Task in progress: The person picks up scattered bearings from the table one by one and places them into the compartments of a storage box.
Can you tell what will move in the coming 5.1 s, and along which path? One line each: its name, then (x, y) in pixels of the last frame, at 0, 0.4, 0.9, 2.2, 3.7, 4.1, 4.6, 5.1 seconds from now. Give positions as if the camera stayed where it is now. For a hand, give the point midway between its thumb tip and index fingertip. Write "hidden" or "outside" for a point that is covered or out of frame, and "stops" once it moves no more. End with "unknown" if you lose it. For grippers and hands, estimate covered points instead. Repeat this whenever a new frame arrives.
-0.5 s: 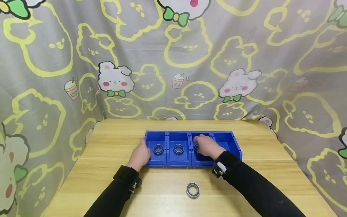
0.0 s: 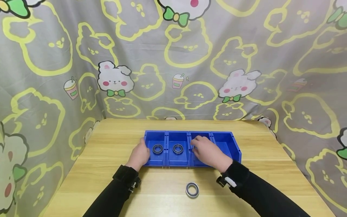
black and silver ring bearing: (192, 190) (192, 190) (192, 190) (191, 191) (205, 166) (219, 151) (224, 142) (223, 144)
right hand: (196, 149) (186, 168) (186, 190) (191, 197) (206, 171) (219, 154) (225, 146) (223, 147)

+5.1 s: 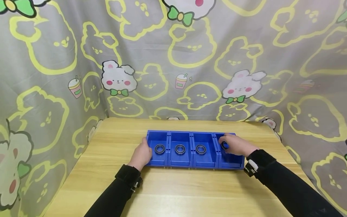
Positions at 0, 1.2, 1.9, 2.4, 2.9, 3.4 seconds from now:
right hand: (226, 149) (224, 152) (223, 151) (224, 147) (227, 144) (235, 139)

